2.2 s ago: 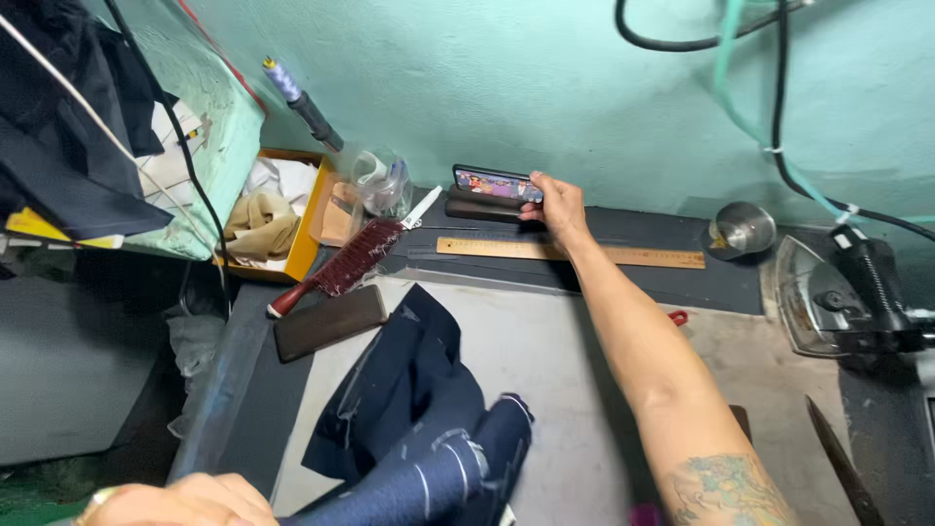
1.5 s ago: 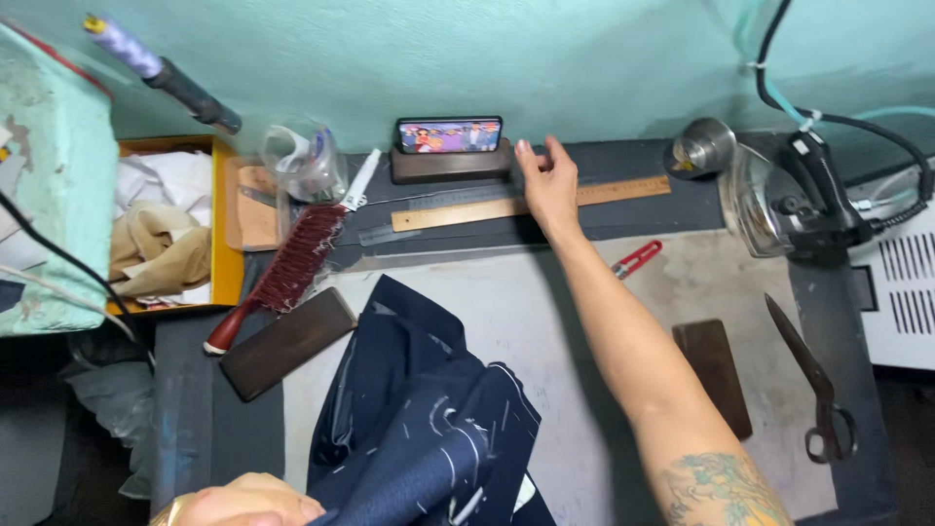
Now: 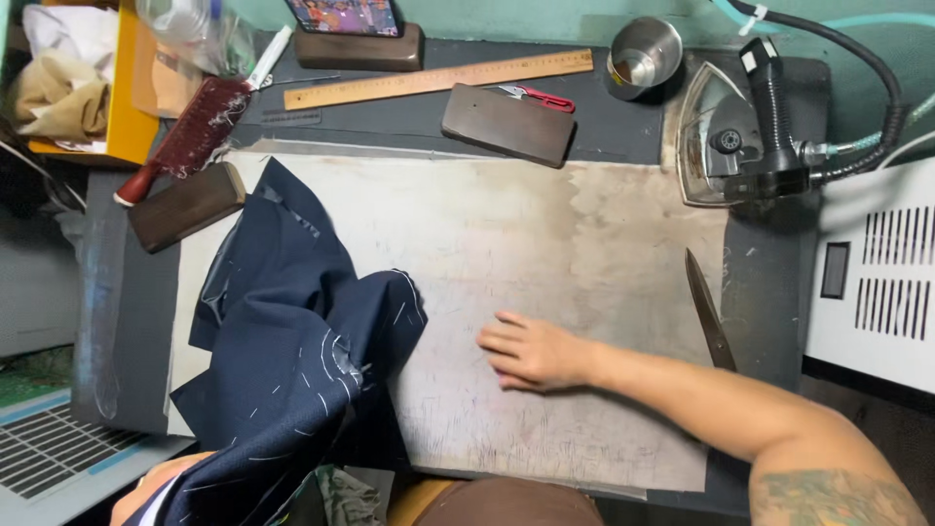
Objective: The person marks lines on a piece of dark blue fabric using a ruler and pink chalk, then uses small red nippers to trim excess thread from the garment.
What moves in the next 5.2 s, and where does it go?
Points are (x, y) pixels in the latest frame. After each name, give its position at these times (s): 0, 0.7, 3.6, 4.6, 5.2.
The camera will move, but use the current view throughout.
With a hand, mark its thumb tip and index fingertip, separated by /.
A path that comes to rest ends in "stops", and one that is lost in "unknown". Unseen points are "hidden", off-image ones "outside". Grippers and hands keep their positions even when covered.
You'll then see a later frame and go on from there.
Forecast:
dark blue jacket with white basting stitches: (292, 351) (318, 338) (429, 199) stops
pink tailor's chalk: (501, 377) (567, 153) (403, 120) stops
black and white air cooler: (66, 460) (66, 460) (66, 460) outside outside
left hand: (213, 467)/(204, 494) (285, 464)/(285, 417) (152, 520)/(119, 505) outside outside
right hand: (492, 371)/(495, 348) (566, 151)/(560, 150) (523, 381)/(532, 360) outside (124, 476)/(75, 452)

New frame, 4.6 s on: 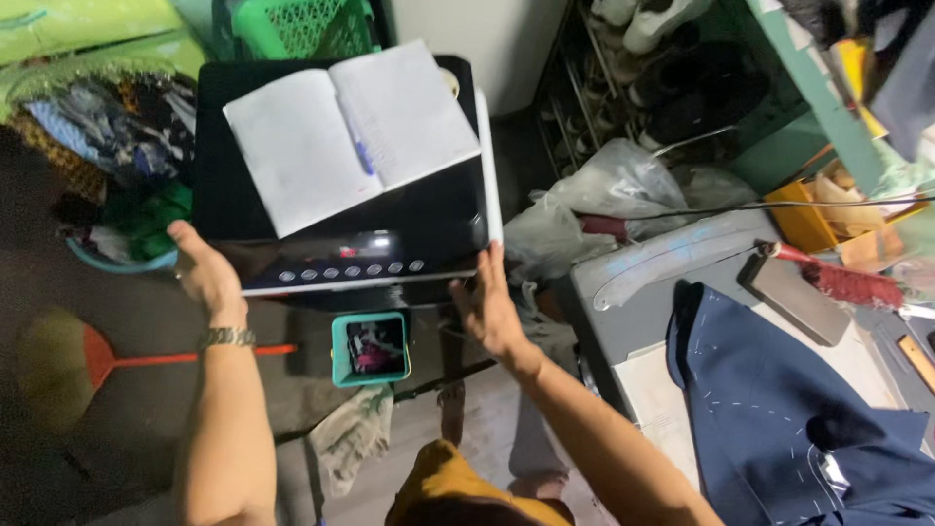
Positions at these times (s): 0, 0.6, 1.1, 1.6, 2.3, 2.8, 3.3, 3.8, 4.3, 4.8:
left hand: (172, 227)/(199, 242) (304, 273)/(289, 262) unknown
right hand: (454, 287)/(482, 250) (549, 356)/(551, 305) outside outside outside outside outside/(801, 525) (759, 499)/(748, 491) (715, 512)/(714, 506) outside

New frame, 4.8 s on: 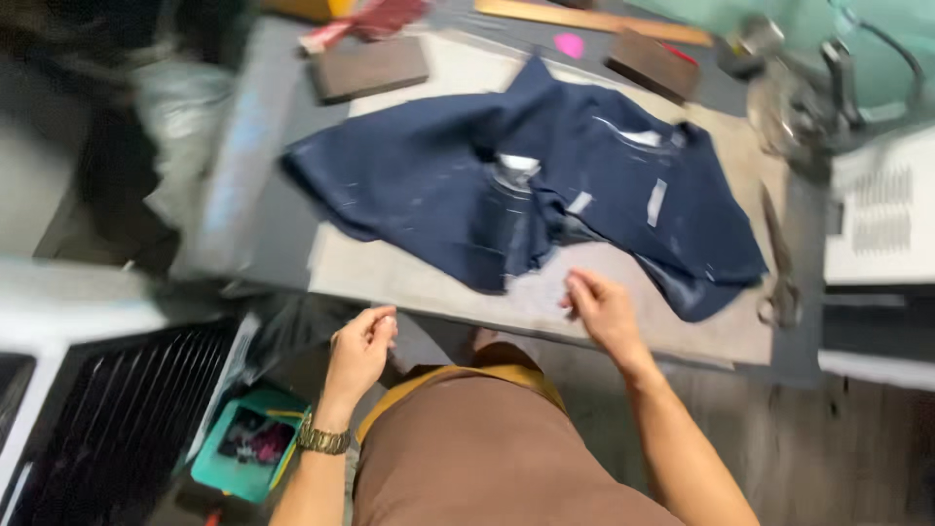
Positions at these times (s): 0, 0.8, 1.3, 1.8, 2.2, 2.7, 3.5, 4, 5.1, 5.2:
dark blue jacket with white basting stitches: (533, 183) (554, 192) (548, 165) (542, 136) (556, 160) (585, 165) (587, 156) (587, 156) (552, 189) (553, 189)
large metal tailor's shears: (777, 263) (777, 263) (777, 263) (777, 263) (777, 263) (777, 263) (808, 276) (802, 289) stops
left hand: (385, 325)/(392, 313) (483, 251)/(477, 240) unknown
right hand: (572, 284)/(567, 280) (772, 264)/(734, 278) unknown

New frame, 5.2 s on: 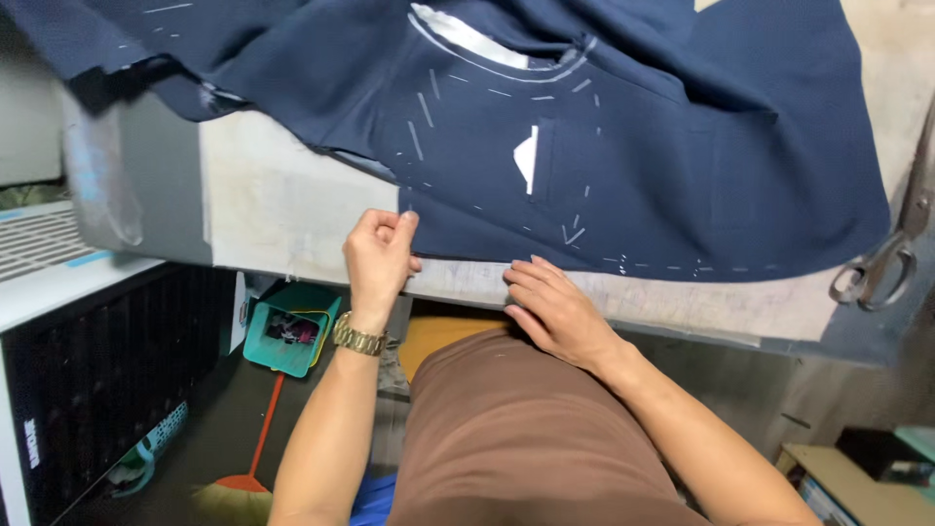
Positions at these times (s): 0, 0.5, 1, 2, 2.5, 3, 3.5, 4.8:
dark blue jacket with white basting stitches: (489, 110) (496, 77) (447, 84) (453, 77) (497, 77) (510, 70) (509, 81) (534, 83)
pink tailor's chalk: hidden hidden outside outside (488, 187) (463, 216) (459, 223) (428, 187)
right hand: (506, 307)/(506, 289) (567, 256)/(571, 251) outside (460, 28)/(461, 15) (505, 196)/(496, 172) (493, 229)/(479, 209) (474, 240)/(466, 229) (450, 195)/(453, 197)

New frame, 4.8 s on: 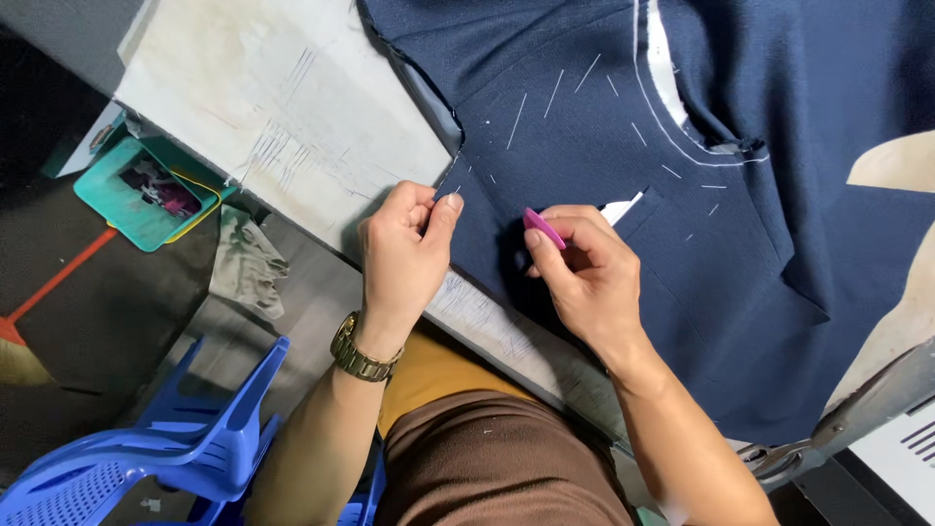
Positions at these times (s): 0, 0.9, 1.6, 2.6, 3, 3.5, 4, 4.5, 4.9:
dark blue jacket with white basting stitches: (657, 146) (647, 147) (652, 145) (664, 226) (664, 230) (666, 231) (656, 142) (612, 92) (612, 92)
pink tailor's chalk: (544, 229) (481, 176) (478, 176) (597, 330) (583, 322) (580, 322) (584, 314) (565, 283) (552, 298)
left hand: (449, 200)/(440, 210) (444, 193)/(443, 204) (443, 192)/(441, 206) (521, 290)/(511, 312) (524, 289)/(513, 317) (523, 289)/(512, 317) (529, 304)/(515, 329) outside outside
right hand: (531, 230)/(531, 233) (488, 188)/(490, 173) (484, 187)/(485, 179) (594, 335)/(597, 332) (586, 330)/(587, 324) (584, 331)/(585, 327) (587, 323)/(582, 319) (556, 287)/(557, 278) (540, 296)/(548, 280)

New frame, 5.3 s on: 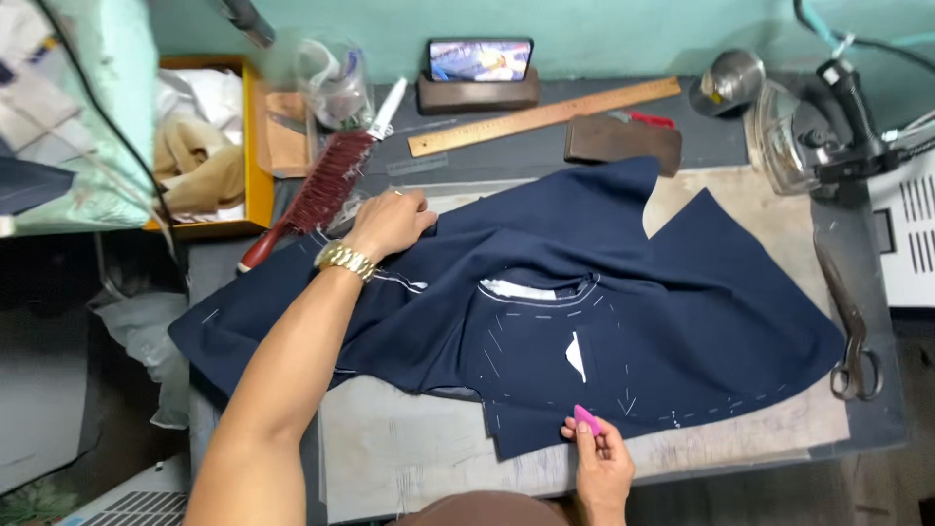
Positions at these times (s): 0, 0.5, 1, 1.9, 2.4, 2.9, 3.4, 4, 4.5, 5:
pink tailor's chalk: (587, 419) (584, 413) (584, 413) (578, 418) (576, 416) (575, 418) (579, 428) (648, 454) (661, 454) (648, 466)
long wooden ruler: (544, 117) (547, 111) (572, 120) (568, 129) (588, 125) (584, 126) (571, 141) hidden hidden hidden
clear plastic ruler: (482, 124) (482, 124) (482, 124) (542, 113) (560, 127) (541, 109) (561, 217) (614, 413) (614, 417) (601, 419)
left hand: (433, 215)/(417, 221) (446, 153)/(435, 143) (473, 135)/(477, 126) (494, 148)/(479, 131) (507, 161)/(496, 140) (474, 151)/(481, 143) (489, 260)/(485, 225) (569, 425)/(578, 404) (567, 445)/(569, 420) (564, 448)/(566, 422)
right hand: (582, 423)/(580, 410) (579, 413)/(577, 403) (577, 414)/(577, 403) (575, 419)/(572, 409) (571, 417)/(570, 408) (571, 419)/(569, 409) (577, 435)/(571, 421) (640, 456)/(638, 450) (654, 454)/(659, 452) (640, 467)/(648, 469)

